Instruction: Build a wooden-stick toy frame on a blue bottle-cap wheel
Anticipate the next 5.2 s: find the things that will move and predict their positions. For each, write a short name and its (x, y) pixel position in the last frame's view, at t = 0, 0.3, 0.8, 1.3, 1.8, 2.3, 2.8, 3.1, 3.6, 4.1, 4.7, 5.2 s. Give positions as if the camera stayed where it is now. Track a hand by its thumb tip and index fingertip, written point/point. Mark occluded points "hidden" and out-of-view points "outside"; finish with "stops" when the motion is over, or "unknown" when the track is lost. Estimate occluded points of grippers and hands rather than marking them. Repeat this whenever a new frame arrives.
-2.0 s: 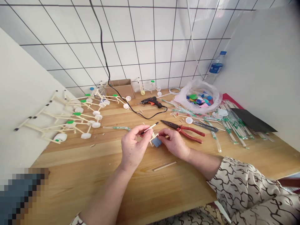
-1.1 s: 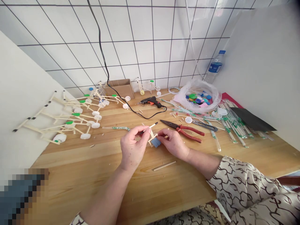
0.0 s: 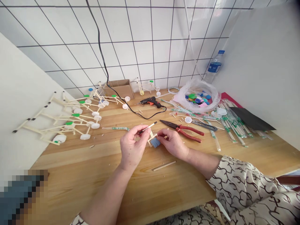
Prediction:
left hand: (150, 129)/(149, 127) (149, 129)/(149, 127) (149, 129)/(149, 128) (149, 129)/(149, 127) (149, 129)/(149, 128) (149, 129)/(150, 128) (149, 129)/(149, 127) (150, 129)/(149, 128) (150, 129)/(150, 128) (152, 131)/(149, 127) (158, 142)/(156, 144) (158, 141)/(156, 143)
right hand: (157, 137)/(156, 139) (157, 137)/(156, 139) (157, 138)/(156, 140) (157, 138)/(156, 140) (157, 138)/(156, 140) (157, 134)/(158, 131) (158, 134)/(158, 134) (161, 130)/(159, 131) (156, 126)/(152, 119) (154, 126)/(151, 127) (155, 127)/(154, 128) (159, 127)/(157, 130)

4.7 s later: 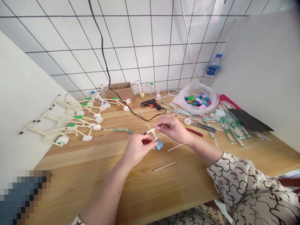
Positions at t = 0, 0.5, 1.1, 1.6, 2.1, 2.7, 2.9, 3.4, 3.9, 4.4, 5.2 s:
wooden-stick toy frame with blue bottle-cap wheel: (156, 137) (157, 137) (158, 137) (157, 137) (157, 137) (157, 136) (157, 136) (157, 136) (156, 135) (152, 136) (148, 138)
left hand: (158, 143)/(156, 145) (158, 142)/(157, 144) (158, 143)/(156, 145) (157, 142)/(156, 144) (158, 142)/(157, 144) (158, 141)/(157, 143) (157, 141)/(157, 143) (157, 141)/(156, 143) (155, 141)/(155, 142) (150, 141)/(150, 144) (146, 140)/(148, 143)
right hand: (156, 128)/(154, 129) (159, 128)/(157, 131) (160, 129)/(157, 131) (160, 128)/(159, 132) (160, 127)/(159, 132) (160, 127)/(159, 132) (159, 127)/(159, 132) (160, 127)/(156, 130) (162, 128)/(158, 130) (160, 133)/(157, 136) (158, 138)/(155, 141)

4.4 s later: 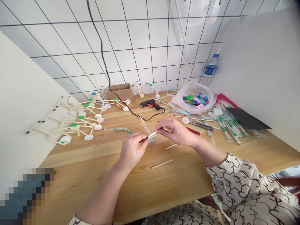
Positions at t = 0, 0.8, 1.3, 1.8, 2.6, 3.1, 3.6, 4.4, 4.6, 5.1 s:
wooden-stick toy frame with blue bottle-cap wheel: (150, 134) (146, 136) (147, 138) (148, 139) stops
left hand: (148, 139)/(148, 143) (144, 139)/(146, 142) (143, 140)/(147, 140) (145, 143)/(149, 142) (142, 141)/(144, 143) (141, 137)/(144, 132) (142, 137)/(145, 132) (141, 136)/(147, 134) (141, 136)/(148, 134) (141, 136)/(145, 131)
right hand: (157, 131)/(154, 134) (155, 137)/(152, 139) (157, 140)/(155, 144) (159, 143)/(156, 148) (161, 145)/(158, 149) (161, 143)/(157, 149) (160, 145)/(156, 149) (156, 151)/(152, 153) (156, 151)/(152, 153) (158, 148)/(154, 150)

